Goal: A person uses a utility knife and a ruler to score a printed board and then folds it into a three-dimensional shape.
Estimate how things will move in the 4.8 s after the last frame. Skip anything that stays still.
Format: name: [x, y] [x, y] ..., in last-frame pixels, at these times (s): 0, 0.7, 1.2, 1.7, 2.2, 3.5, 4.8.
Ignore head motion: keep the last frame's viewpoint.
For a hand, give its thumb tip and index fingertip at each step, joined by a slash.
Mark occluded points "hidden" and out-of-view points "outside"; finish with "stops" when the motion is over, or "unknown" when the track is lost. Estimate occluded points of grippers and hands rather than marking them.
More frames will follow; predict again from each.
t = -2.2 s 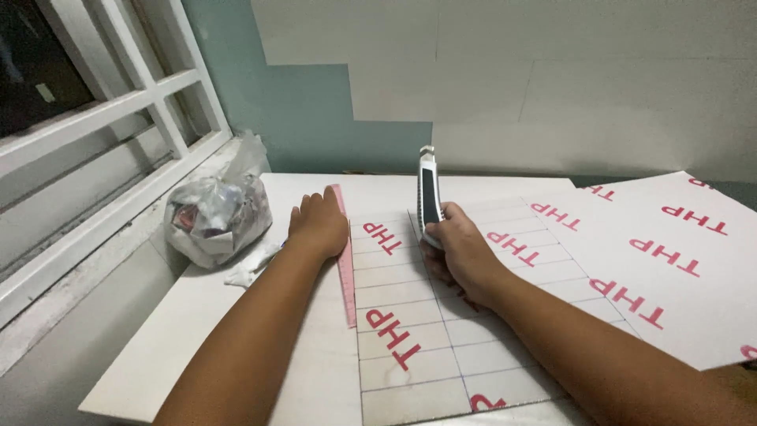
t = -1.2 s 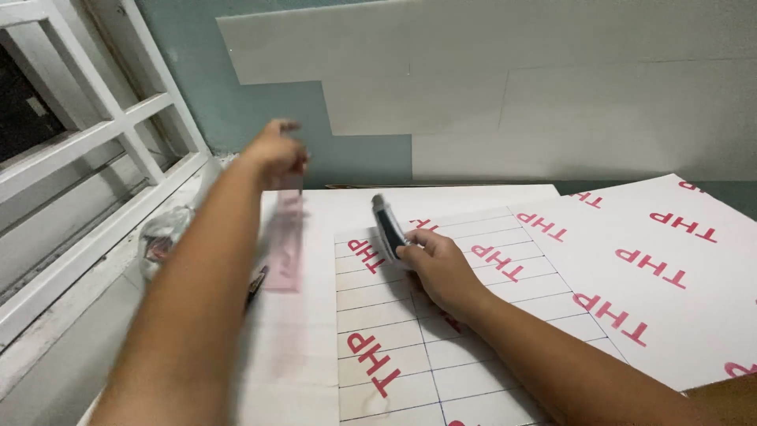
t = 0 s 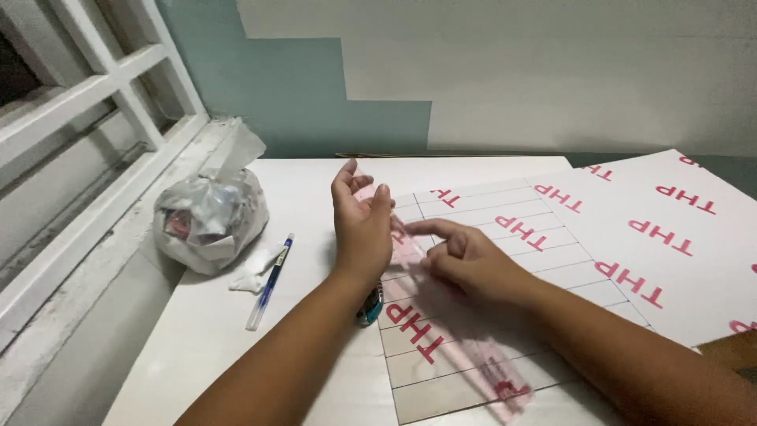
pink transparent ruler: [440, 298] [460, 263] [458, 267] stops
utility knife: [371, 303] [352, 249] [340, 215] [335, 230] [329, 248] stops
left hand: [385, 190]/[354, 165] [396, 246]/[375, 218] [355, 230]/[347, 213] [364, 223]/[351, 200] [420, 249]/[401, 219] [421, 249]/[408, 219] [419, 248]/[408, 220]
right hand: [427, 268]/[403, 236] [460, 243]/[443, 208] [456, 247]/[445, 214] [453, 248]/[444, 215] [453, 244]/[447, 211] [433, 244]/[435, 206] [440, 244]/[435, 210]

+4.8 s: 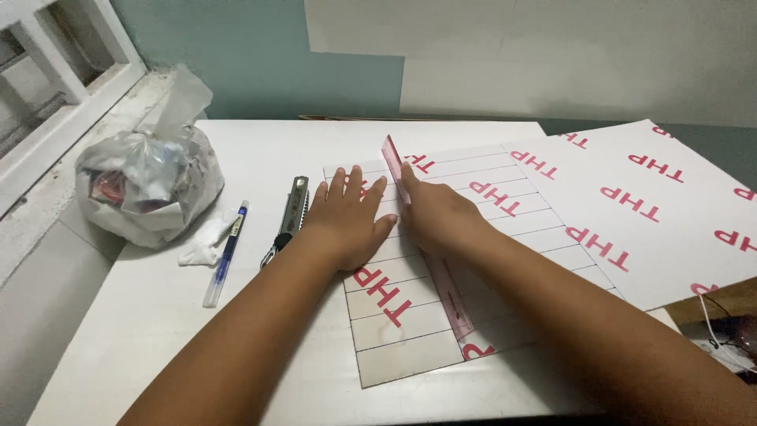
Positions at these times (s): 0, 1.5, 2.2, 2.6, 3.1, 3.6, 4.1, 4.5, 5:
pink transparent ruler: [426, 239] [432, 258] [433, 264] [434, 262] [431, 260] stops
left hand: [390, 214]/[379, 186] [398, 221]/[385, 186] [398, 202]/[381, 182] [396, 199]/[378, 172] stops
right hand: [412, 209]/[408, 174] [407, 224]/[412, 187] [411, 229]/[413, 190] [417, 224]/[414, 189] [413, 223]/[416, 187] [417, 228]/[416, 192] [420, 226]/[417, 188] [421, 224]/[419, 188] [419, 218]/[415, 183]

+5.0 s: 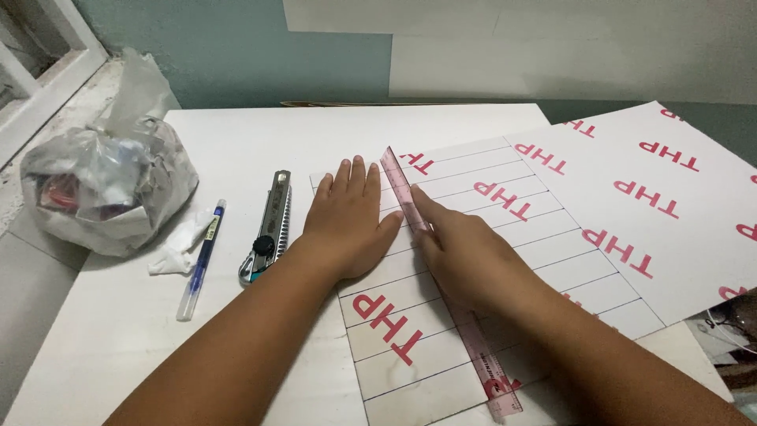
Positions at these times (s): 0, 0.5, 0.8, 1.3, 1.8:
left hand: [398, 213]/[373, 173] [400, 226]/[379, 177] [442, 317]/[392, 204] [434, 319]/[390, 199] [452, 358]/[399, 208]
right hand: [425, 234]/[417, 190] [416, 235]/[425, 196] [465, 347]/[507, 348] [475, 364]/[503, 388] [475, 355]/[520, 381]

